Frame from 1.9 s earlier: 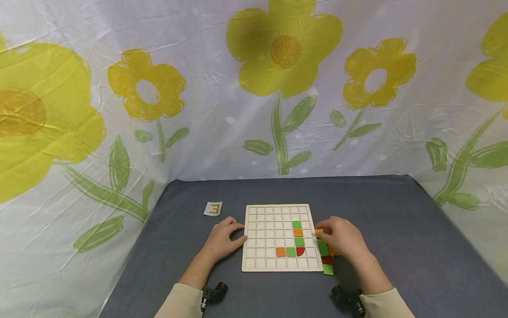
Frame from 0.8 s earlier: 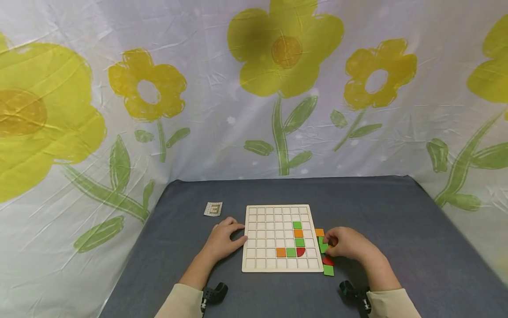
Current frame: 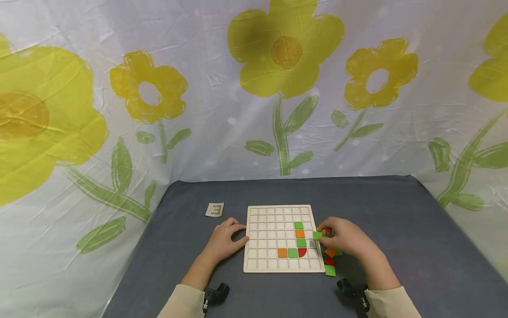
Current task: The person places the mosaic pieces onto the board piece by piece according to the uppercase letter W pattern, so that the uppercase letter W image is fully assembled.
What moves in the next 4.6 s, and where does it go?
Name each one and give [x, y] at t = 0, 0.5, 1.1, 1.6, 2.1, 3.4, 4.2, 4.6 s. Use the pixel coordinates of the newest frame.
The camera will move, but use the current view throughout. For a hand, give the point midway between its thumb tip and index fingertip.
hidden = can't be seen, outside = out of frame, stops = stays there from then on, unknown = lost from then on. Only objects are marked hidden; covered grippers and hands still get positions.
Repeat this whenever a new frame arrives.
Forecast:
green square tile: [317, 235] [300, 235] [281, 242] stops
right hand: [311, 236] [294, 235] [276, 242] [276, 241] [283, 230] [312, 228] [316, 227] [320, 227]

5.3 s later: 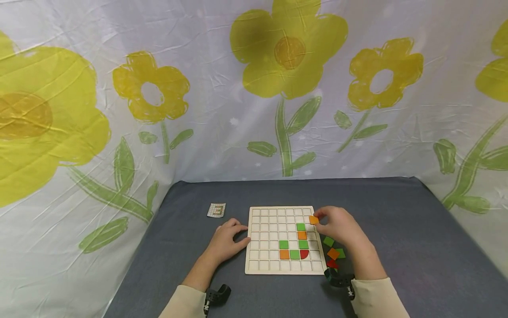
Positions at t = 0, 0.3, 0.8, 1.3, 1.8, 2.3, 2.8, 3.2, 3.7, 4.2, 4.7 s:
orange square tile: [314, 220] [302, 221] [287, 230] [283, 236] stops
green square tile: [329, 241] [329, 241] [329, 241] [329, 241] [329, 241] [329, 241] [329, 241] [328, 240] [329, 235] [316, 228] [293, 233]
right hand: [307, 221] [297, 222] [282, 230] [278, 235] [280, 234] [293, 226] [314, 229] [321, 242] [323, 237] [308, 229] [285, 232]

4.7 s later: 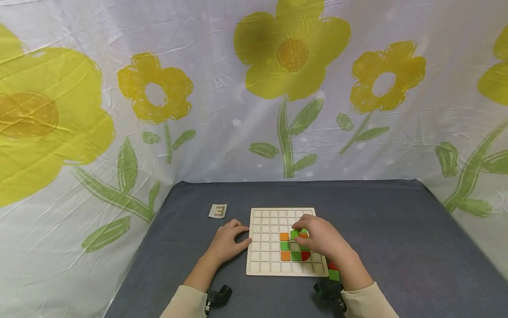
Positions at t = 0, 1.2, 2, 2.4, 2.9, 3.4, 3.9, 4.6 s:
green square tile: [294, 234] [276, 254] stops
red quarter-circle tile: [333, 266] [333, 266] [333, 266] [333, 266] [333, 266] [332, 265] [336, 265] [315, 252]
right hand: [287, 233] [268, 252] [276, 252] [302, 253] [325, 263] [326, 263] [331, 266] [311, 253]

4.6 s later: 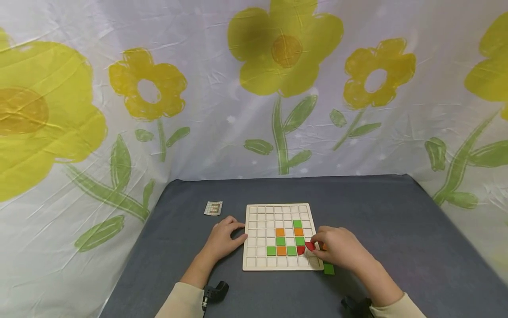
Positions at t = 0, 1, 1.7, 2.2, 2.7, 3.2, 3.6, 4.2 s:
red quarter-circle tile: [310, 246] [263, 249] stops
right hand: [306, 248] [260, 250] [257, 250] [258, 249] [274, 250] [303, 248] [322, 248] [330, 250]

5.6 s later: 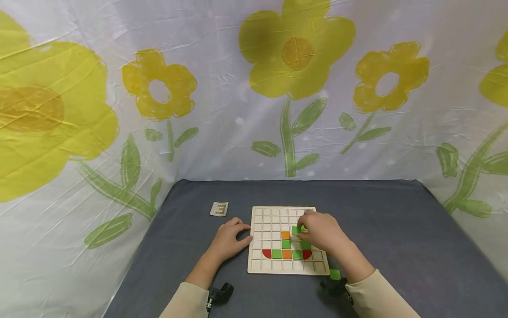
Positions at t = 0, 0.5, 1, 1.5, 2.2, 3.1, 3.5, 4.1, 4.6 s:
green square tile: [296, 231] [276, 236] [268, 243] stops
orange square tile: [334, 250] [334, 250] [334, 250] [334, 250] hidden hidden [334, 248] [333, 245] [321, 233]
right hand: [292, 233] [272, 237] [265, 243] [262, 244] [277, 240] [313, 242] [328, 250] [328, 246] [316, 235]

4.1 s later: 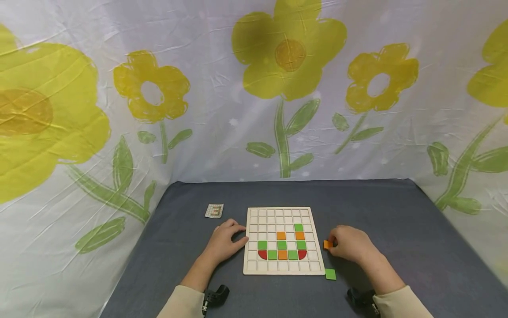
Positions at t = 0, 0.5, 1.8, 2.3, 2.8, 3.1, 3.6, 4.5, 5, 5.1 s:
orange square tile: [328, 245] [316, 233] [265, 232] [263, 236] stops
right hand: [324, 246] [311, 235] [260, 232] [258, 233] [257, 234] [257, 234] [263, 233] [316, 254] [327, 273] [328, 273]

